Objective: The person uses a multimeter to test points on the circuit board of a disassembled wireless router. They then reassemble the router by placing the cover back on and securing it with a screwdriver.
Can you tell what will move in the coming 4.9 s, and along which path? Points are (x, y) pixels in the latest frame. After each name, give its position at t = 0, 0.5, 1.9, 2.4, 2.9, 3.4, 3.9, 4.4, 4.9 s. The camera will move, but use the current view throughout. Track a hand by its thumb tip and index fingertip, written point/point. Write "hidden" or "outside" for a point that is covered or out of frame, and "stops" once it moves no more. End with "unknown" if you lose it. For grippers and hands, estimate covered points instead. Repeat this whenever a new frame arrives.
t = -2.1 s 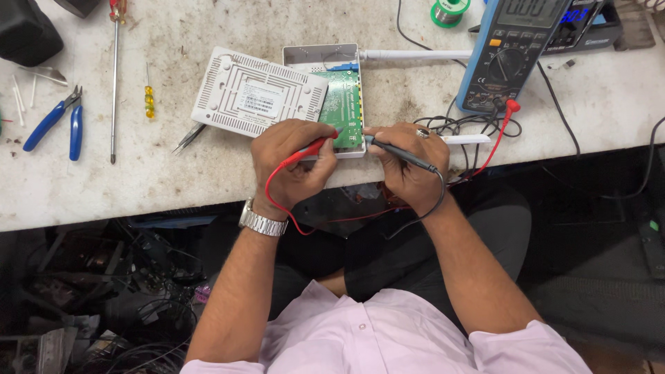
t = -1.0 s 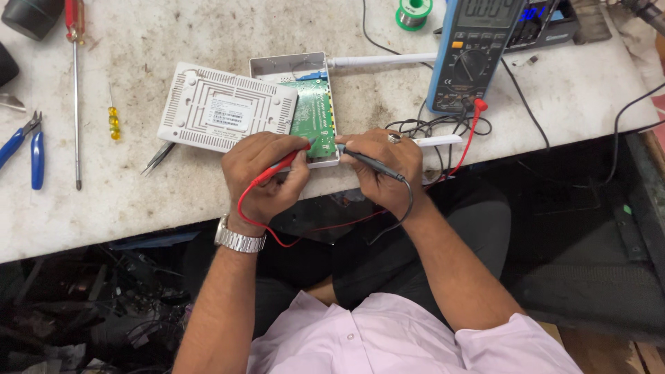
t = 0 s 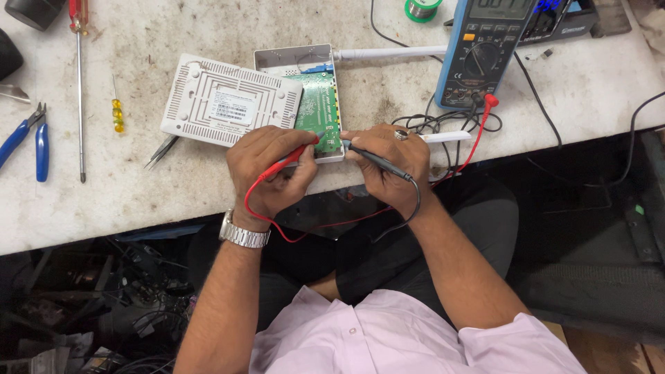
red multimeter probe: (285, 161) (284, 161) (287, 163) (281, 154) (282, 145) (278, 94) (232, 63) (183, 150) (222, 102)
black multimeter probe: (379, 161) (380, 162) (380, 163) (380, 162) (379, 162) (378, 161) (381, 162) (385, 169) (382, 179)
white vented router cover: (232, 104) (232, 104) (232, 104) (232, 104) (232, 104) (232, 104) (233, 108) (220, 170) (214, 162)
white router base with green circuit board and antennas: (300, 104) (300, 104) (300, 104) (300, 104) (300, 104) (300, 104) (300, 104) (294, 121) (296, 116)
left hand: (310, 146)/(312, 138) (308, 147)/(311, 137) (311, 147)/(314, 138) (301, 139)/(299, 123) (295, 128)/(289, 115) (297, 89)/(291, 77) (256, 88)/(246, 68) (222, 158)/(197, 135) (261, 119)/(236, 100)
right hand: (343, 153)/(357, 141) (344, 153)/(358, 141) (345, 153)/(358, 141) (344, 151)/(358, 140) (343, 152)/(357, 140) (343, 151)/(358, 139) (344, 149)/(359, 139) (345, 159)/(359, 149) (348, 165)/(361, 157)

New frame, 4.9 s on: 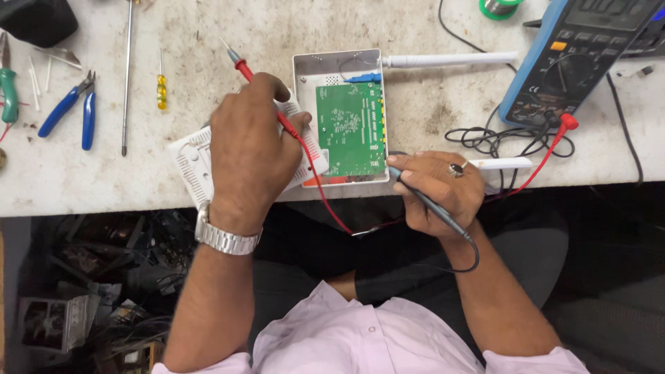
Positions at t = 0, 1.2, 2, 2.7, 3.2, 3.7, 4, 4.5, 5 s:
red multimeter probe: (265, 96) (226, 162) (281, 117) (295, 129) (304, 128) (322, 96) (323, 86) (316, 85) (314, 86)
white vented router cover: (249, 158) (247, 199) (257, 205) stops
white router base with green circuit board and antennas: (341, 117) (333, 126) stops
left hand: (303, 117)/(280, 95) (276, 155)/(246, 146) (312, 115)/(315, 103) (320, 119)/(322, 111) (331, 118)/(334, 103) (349, 106)/(345, 92) (350, 101)/(345, 90) (344, 95)/(338, 87) (343, 95)/(335, 89)

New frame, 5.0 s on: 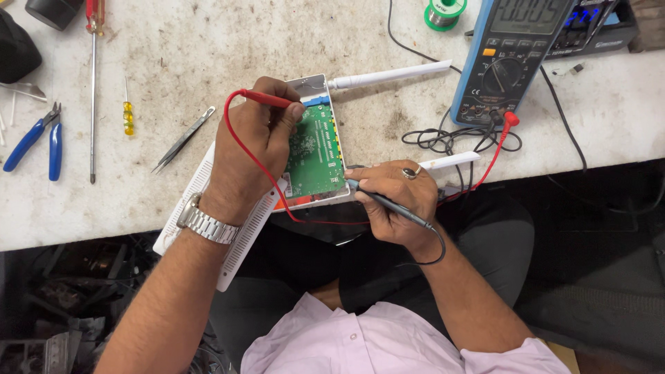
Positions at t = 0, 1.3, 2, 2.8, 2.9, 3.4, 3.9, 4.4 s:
red multimeter probe: (272, 100) (272, 105) (252, 115) (256, 118) stops
left hand: (300, 106)/(293, 102) (298, 108)/(289, 104) (287, 119)/(280, 115) (288, 119)/(282, 115) (286, 120)/(281, 117) (288, 121)/(285, 115) stops

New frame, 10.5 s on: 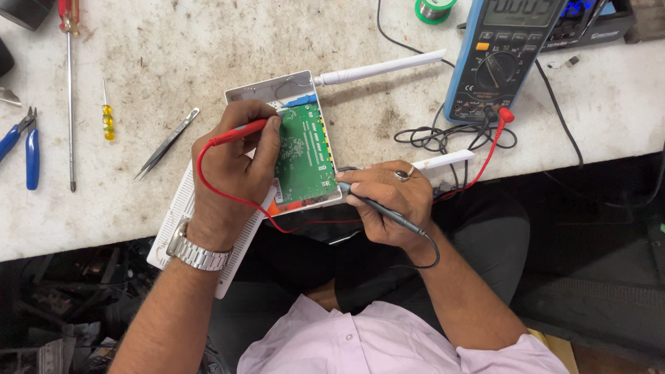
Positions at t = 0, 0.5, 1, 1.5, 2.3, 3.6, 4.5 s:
red multimeter probe: (243, 131) (245, 132) (242, 131) (253, 141) (249, 144) (265, 167) (264, 164)
left hand: (277, 123)/(271, 114) (278, 124)/(271, 114) (276, 123)/(270, 115) (275, 128)/(276, 96) (272, 132)/(264, 99) (284, 145)/(278, 132) (282, 143)/(279, 132)

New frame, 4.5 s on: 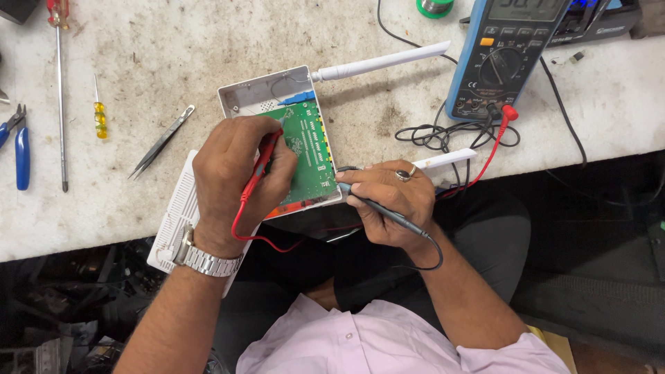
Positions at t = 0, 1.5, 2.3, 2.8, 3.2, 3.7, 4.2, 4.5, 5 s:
red multimeter probe: (262, 162) (262, 194) (256, 189) (252, 189) (253, 185) (252, 183) (252, 184) (251, 184) (219, 213)
left hand: (280, 141)/(277, 129) (283, 171)/(274, 159) (281, 164)/(271, 155) (280, 165)/(270, 156) (280, 164)/(271, 153) (279, 163)/(273, 154) (279, 163)/(273, 153) (275, 162)/(269, 153) (244, 186)/(241, 182)

